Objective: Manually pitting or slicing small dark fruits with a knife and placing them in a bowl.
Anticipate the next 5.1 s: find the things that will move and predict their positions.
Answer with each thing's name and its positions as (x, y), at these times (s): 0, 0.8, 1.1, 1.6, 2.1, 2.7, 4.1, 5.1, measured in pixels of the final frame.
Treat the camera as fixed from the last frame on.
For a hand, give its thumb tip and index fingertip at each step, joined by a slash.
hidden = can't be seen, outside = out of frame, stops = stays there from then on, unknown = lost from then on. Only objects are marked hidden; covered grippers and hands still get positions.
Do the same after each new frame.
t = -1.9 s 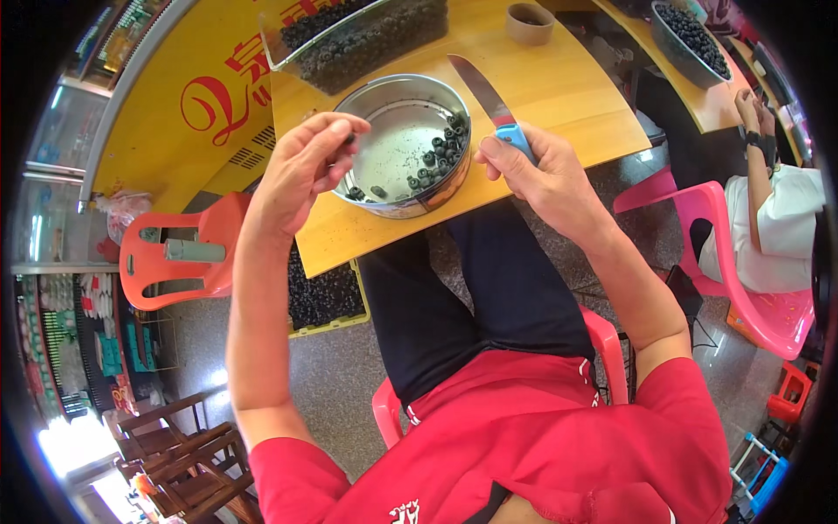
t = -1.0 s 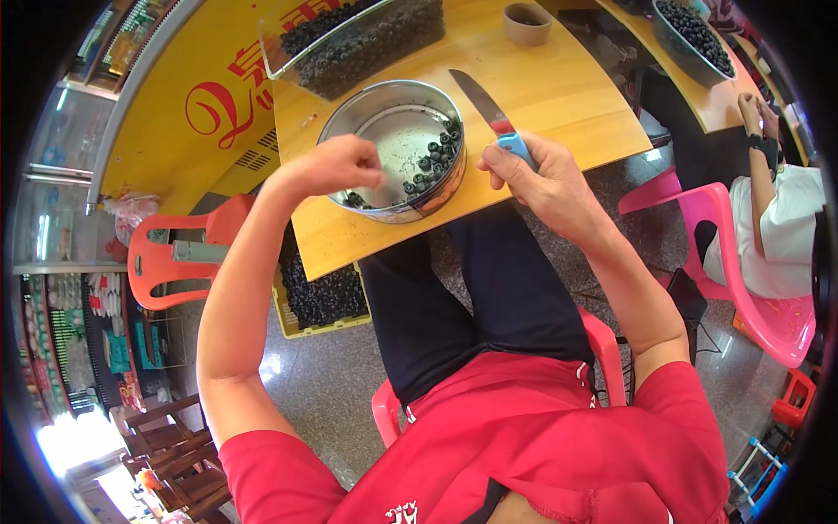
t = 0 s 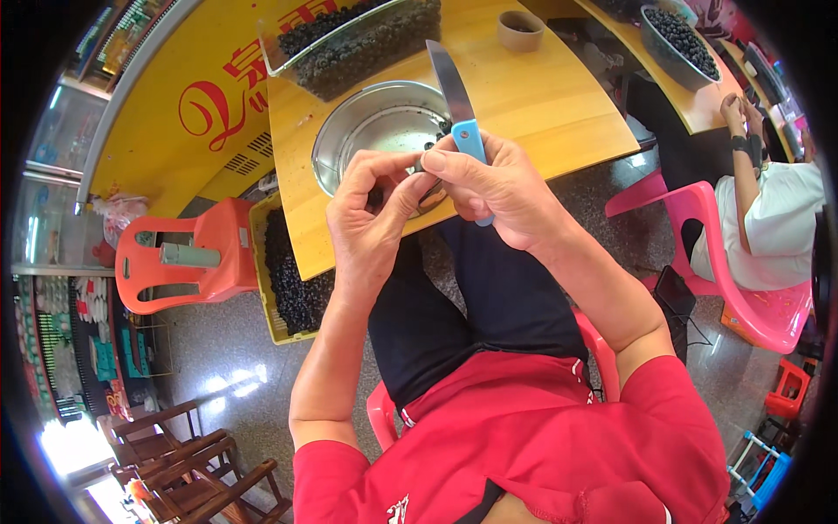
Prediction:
knife with blue handle: (461, 114) (436, 172) (441, 160) (431, 171) (431, 172) (433, 179) (525, 98) (537, 100)
small dark fruit: (348, 198) (348, 198) (348, 198) (348, 198) (348, 198) (348, 198) (348, 198) (387, 182)
left hand: (426, 179)/(420, 157) (421, 176)/(420, 160) (419, 179)/(418, 162) (412, 182)/(411, 165) (414, 180)/(415, 163) (418, 185)/(418, 171) (272, 276)/(270, 268) (361, 190)/(366, 179)
right hand: (436, 151)/(433, 161) (461, 181)/(463, 167) (467, 170)/(467, 157) (461, 170)/(459, 159) (463, 172)/(462, 158) (469, 177)/(463, 162) (515, 116)/(514, 122) (524, 120)/(521, 125)

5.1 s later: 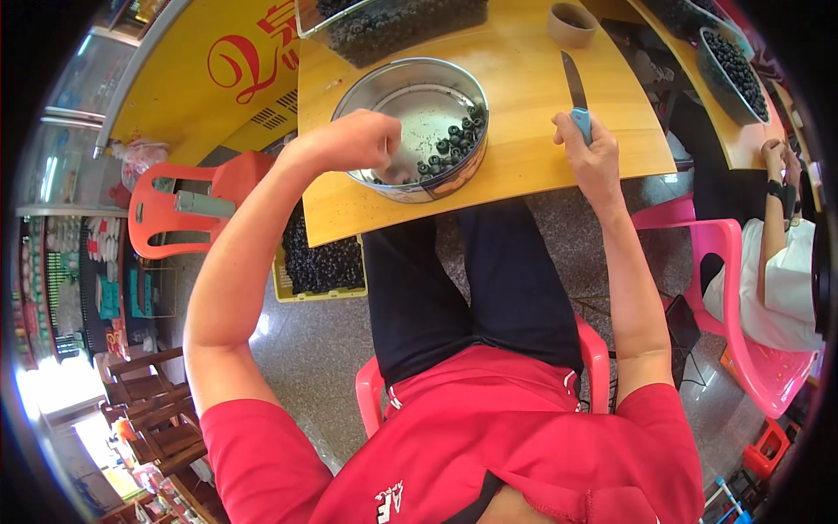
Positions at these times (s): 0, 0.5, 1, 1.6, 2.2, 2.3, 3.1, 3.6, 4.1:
knife with blue handle: (577, 100) (495, 110) (484, 106) (446, 168) (467, 123) (456, 125) (542, 99) (545, 110) (493, 104)
small dark fruit: (414, 159) (448, 152) (465, 150) (442, 154) (428, 166) (433, 167) hidden hidden hidden
left hand: (381, 164)/(388, 153) (445, 168)/(444, 112) (449, 174)/(445, 157) (422, 178)/(425, 160) (405, 186)/(413, 171) (410, 185)/(417, 169) (385, 96)/(394, 102) (453, 130)/(449, 116) (456, 160)/(445, 137)
right hand: (561, 118)/(557, 123) (476, 149)/(474, 146) (465, 149)/(453, 143) (475, 175)/(471, 157) (470, 152)/(482, 143) (451, 162)/(459, 162) (518, 127)/(514, 140) (528, 136)/(524, 148) (470, 135)/(463, 144)

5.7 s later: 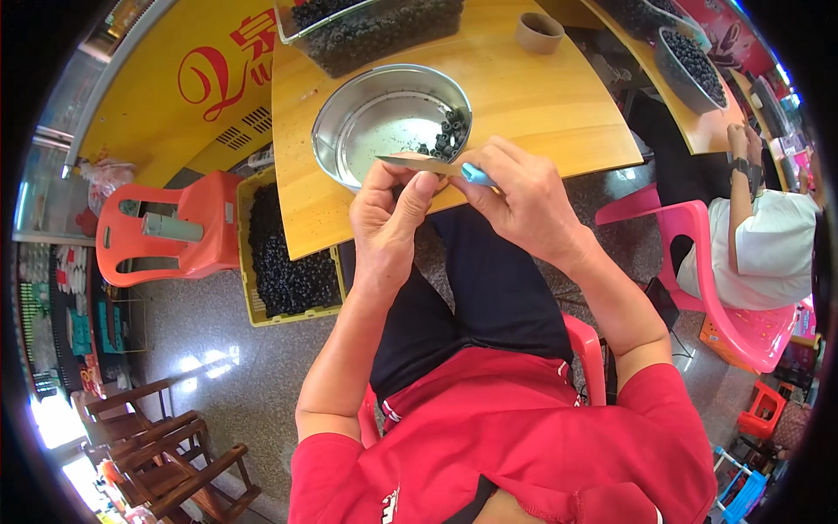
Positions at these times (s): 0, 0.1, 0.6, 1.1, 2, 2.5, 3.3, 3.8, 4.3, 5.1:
knife with blue handle: (443, 168) (444, 169) (444, 175) (444, 156) (495, 120) (556, 101) (556, 106) (479, 107) (478, 106) (472, 134)
small dark fruit: hidden hidden (428, 164) (436, 195) (261, 249) hidden hidden hidden hidden hidden
small dark fruit: hidden hidden hidden hidden hidden hidden hidden (427, 137) (432, 153) (440, 164)
left hand: (428, 173)/(427, 154) (427, 173)/(427, 154) (420, 179)/(418, 161) (429, 200)/(430, 180) (256, 257)/(257, 249) (280, 185)/(281, 173) (420, 132)/(421, 123) (416, 145)/(409, 135) (428, 165)/(419, 138) (442, 180)/(435, 161)
right hand: (464, 179)/(466, 163) (467, 180)/(468, 161) (475, 177)/(472, 161) (468, 169)/(467, 155) (476, 151)/(468, 166) (541, 115)/(534, 125) (537, 124)/(529, 133) (445, 148)/(441, 130) (447, 151)/(442, 144) (457, 160)/(450, 168)

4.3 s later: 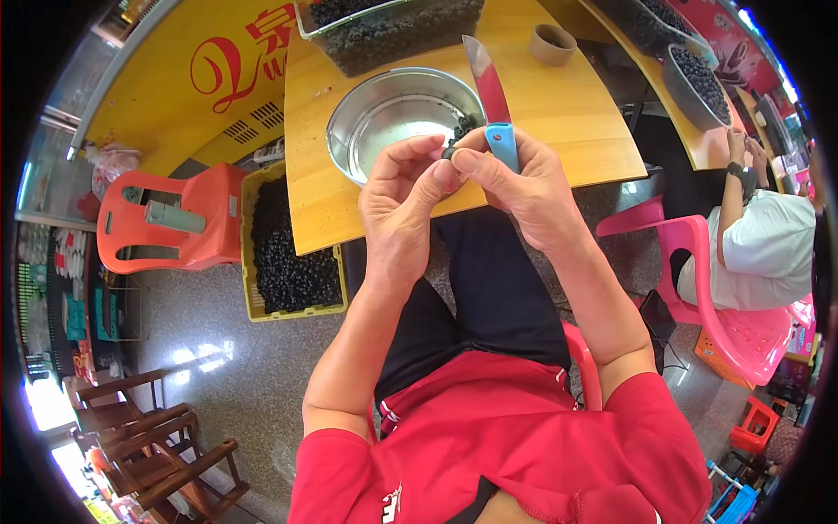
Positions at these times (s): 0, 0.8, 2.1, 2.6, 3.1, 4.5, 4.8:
knife with blue handle: (496, 113) (488, 139) (487, 150) (439, 173) (560, 109) (512, 117) (505, 117)
small dark fruit: (449, 155) (455, 167) (435, 177) (418, 224) hidden hidden hidden
left hand: (445, 166)/(436, 140) (457, 182)/(451, 163) (432, 191)/(431, 174) (413, 237)/(407, 217) (264, 253)/(253, 245) (459, 163)/(456, 121) (467, 176)/(455, 153)
right hand: (465, 154)/(459, 147) (473, 163)/(465, 171) (485, 166)/(487, 157) (436, 206)/(429, 219) (541, 125)/(534, 132) (503, 138)/(492, 144) (477, 153)/(470, 160)

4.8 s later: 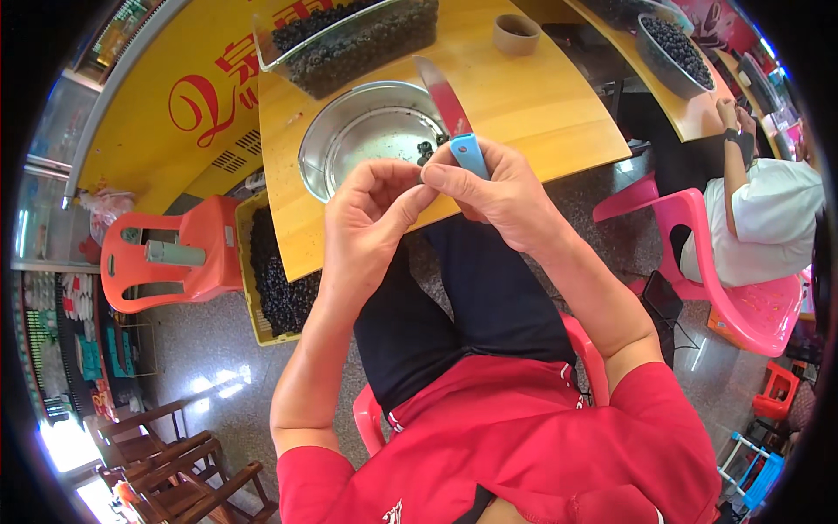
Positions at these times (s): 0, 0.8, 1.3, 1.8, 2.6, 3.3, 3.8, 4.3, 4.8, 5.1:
knife with blue handle: (457, 124) (435, 187) (452, 157) (430, 153) (421, 207) (420, 209) (418, 197) (439, 158) (450, 158) (493, 140)
small dark fruit: (424, 176) (417, 193) (412, 204) (411, 207) (410, 198) (409, 200) (413, 207) (419, 208) (426, 206) (380, 168)
left hand: (429, 190)/(416, 169) (416, 194)/(414, 179) (412, 220)/(408, 201) (410, 218)/(403, 200) (406, 215)/(404, 195) (406, 214)/(405, 196) (410, 219)/(403, 201) (421, 220)/(407, 204) (429, 221)/(421, 203) (373, 174)/(376, 158)
right hand: (432, 168)/(429, 175) (456, 195)/(458, 179) (451, 181)/(463, 179) (422, 191)/(425, 203) (450, 204)/(447, 189) (459, 208)/(448, 190) (444, 207)/(446, 192) (432, 194)/(434, 214) (441, 196)/(435, 215) (480, 172)/(468, 188)

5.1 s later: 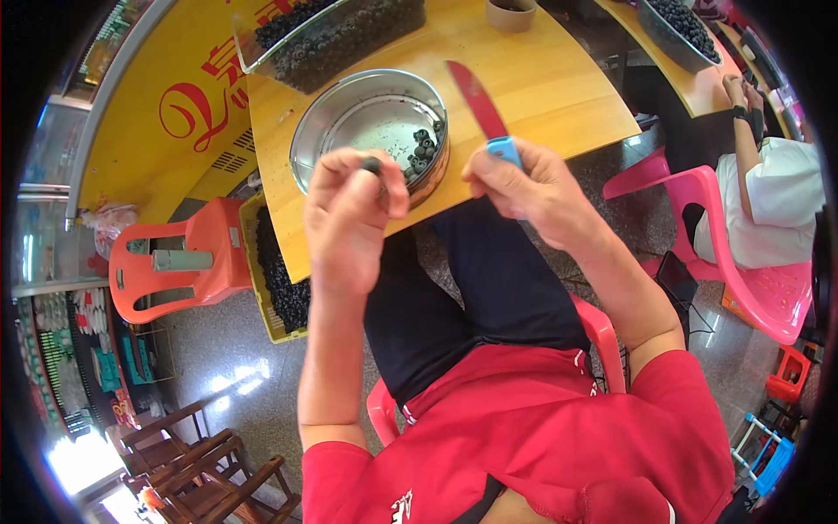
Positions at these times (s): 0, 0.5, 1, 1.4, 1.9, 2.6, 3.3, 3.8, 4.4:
knife with blue handle: (492, 126) (531, 127) (492, 112) (453, 113) (443, 129) (423, 196) (435, 145) (418, 192) (421, 199)
small dark fruit: hidden hidden (396, 130) (415, 170) (418, 191) (414, 196) (411, 202) (404, 187) hidden
left hand: (363, 174)/(366, 155) (417, 131)/(412, 125) (401, 144)/(392, 127) (417, 185)/(401, 161) (417, 203)/(415, 184) (405, 211)/(402, 195) (414, 216)/(412, 192) (395, 202)/(394, 184) (405, 212)/(401, 189)
right hand: (479, 162)/(468, 179) (521, 151)/(510, 165) (479, 142)/(469, 148) (431, 167)/(425, 168) (429, 181)/(426, 182) (450, 198)/(441, 179) (427, 192)/(422, 204) (445, 203)/(443, 185) (448, 205)/(443, 187)

